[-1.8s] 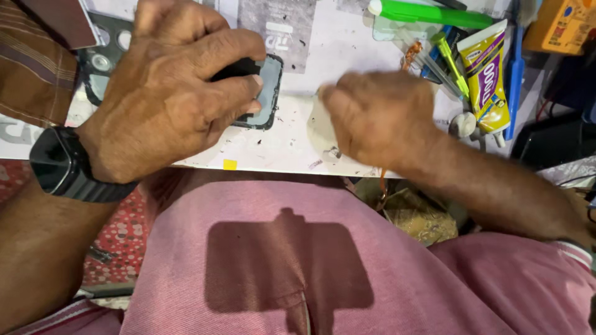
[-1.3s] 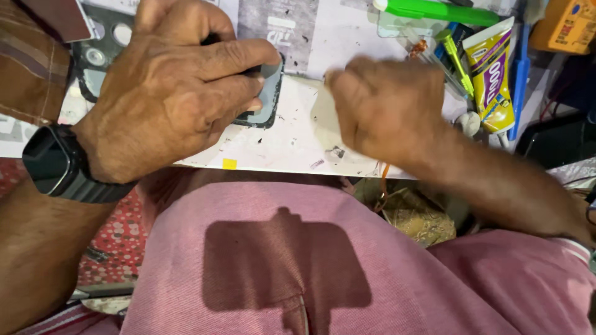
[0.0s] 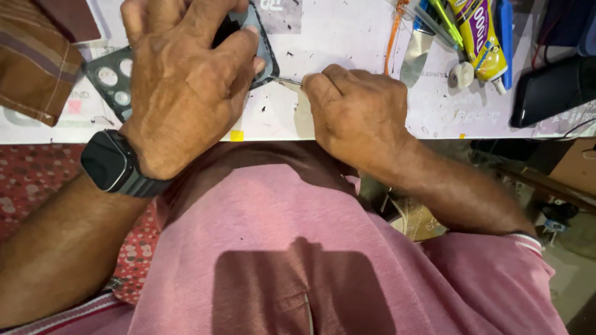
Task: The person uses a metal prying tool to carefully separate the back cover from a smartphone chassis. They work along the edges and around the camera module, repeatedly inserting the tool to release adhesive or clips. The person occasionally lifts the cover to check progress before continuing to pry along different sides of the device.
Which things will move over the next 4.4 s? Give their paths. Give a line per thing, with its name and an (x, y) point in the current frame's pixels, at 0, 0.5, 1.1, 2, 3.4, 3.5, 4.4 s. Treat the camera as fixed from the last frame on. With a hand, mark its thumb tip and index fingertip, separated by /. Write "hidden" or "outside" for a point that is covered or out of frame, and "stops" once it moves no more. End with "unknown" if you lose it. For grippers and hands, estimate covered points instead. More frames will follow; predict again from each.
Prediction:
dark phone back cover: (184, 61) (188, 63) (192, 65) (193, 60) (197, 62) (194, 62) (179, 60)
metal tweezers: (302, 85) (307, 88) (308, 88) (308, 82) (309, 73) (302, 84) (299, 78)
right hand: (313, 93)/(309, 84) (319, 100)/(318, 96) (319, 93)/(321, 92) (326, 86)/(328, 84) (321, 91)/(325, 91) (321, 93)/(323, 94) (316, 78)/(313, 78)

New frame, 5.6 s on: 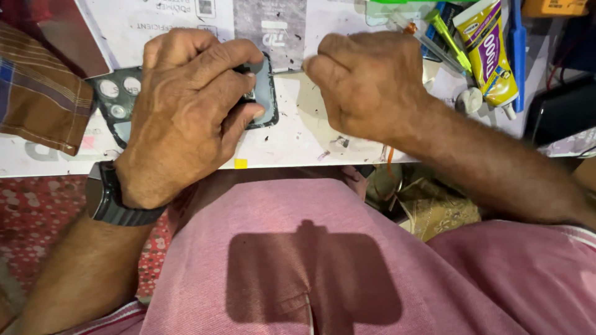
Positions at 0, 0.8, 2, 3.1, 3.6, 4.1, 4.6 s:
dark phone back cover: (184, 98) (187, 102) (223, 123) (199, 118) (202, 114) stops
metal tweezers: (302, 71) (303, 73) (324, 111) (307, 116) (315, 112) (315, 103) (313, 111)
left hand: (265, 112)/(250, 94) (266, 114)/(251, 94) (273, 111)/(267, 100) (261, 114)/(254, 100) (258, 113)/(253, 101) (263, 111)/(256, 96) (263, 111)/(257, 95)
right hand: (320, 78)/(316, 74) (322, 86)/(322, 87) (337, 121)/(335, 117) (326, 121)/(319, 115) (330, 119)/(323, 112) (334, 113)/(328, 107) (327, 114)/(322, 112)

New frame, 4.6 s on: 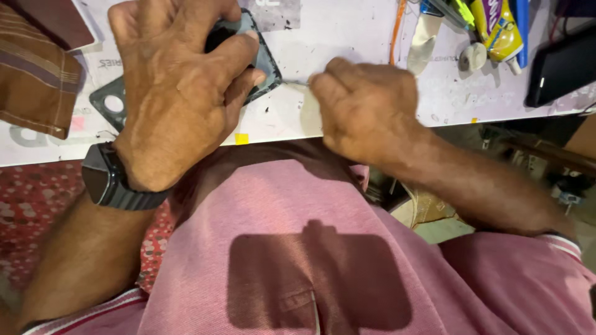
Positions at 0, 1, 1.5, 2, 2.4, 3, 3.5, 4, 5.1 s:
metal tweezers: (307, 85) (307, 77) (313, 82) (306, 82) (304, 96) (305, 87) (307, 91) (303, 101) (308, 102)
right hand: (322, 87)/(317, 85) (326, 93)/(324, 84) (332, 85)/(331, 87) (323, 88)/(321, 85) (319, 96)/(319, 99) (321, 91)/(321, 92) (327, 102)/(323, 99) (320, 105)/(319, 102) (327, 109)/(325, 106)

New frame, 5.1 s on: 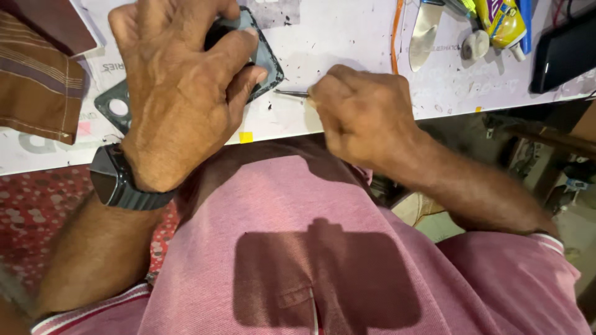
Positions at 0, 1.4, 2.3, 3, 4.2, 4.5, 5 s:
dark phone back cover: (189, 84) (179, 71) (181, 82) (173, 78) (163, 39) (167, 38) (184, 91)
metal tweezers: (307, 95) (260, 256) (412, 74) stops
left hand: (253, 82)/(243, 60) (236, 68)/(227, 48) (210, 84)/(205, 38) (224, 109)/(197, 29) (219, 83)/(248, 91) (219, 89)/(245, 91) (121, 151)/(184, 12)
right hand: (326, 101)/(323, 98) (261, 214)/(254, 202) (281, 112)/(284, 105) (293, 81)/(274, 26) (311, 89)/(303, 86) (306, 100)/(295, 100) (304, 117)/(301, 125)

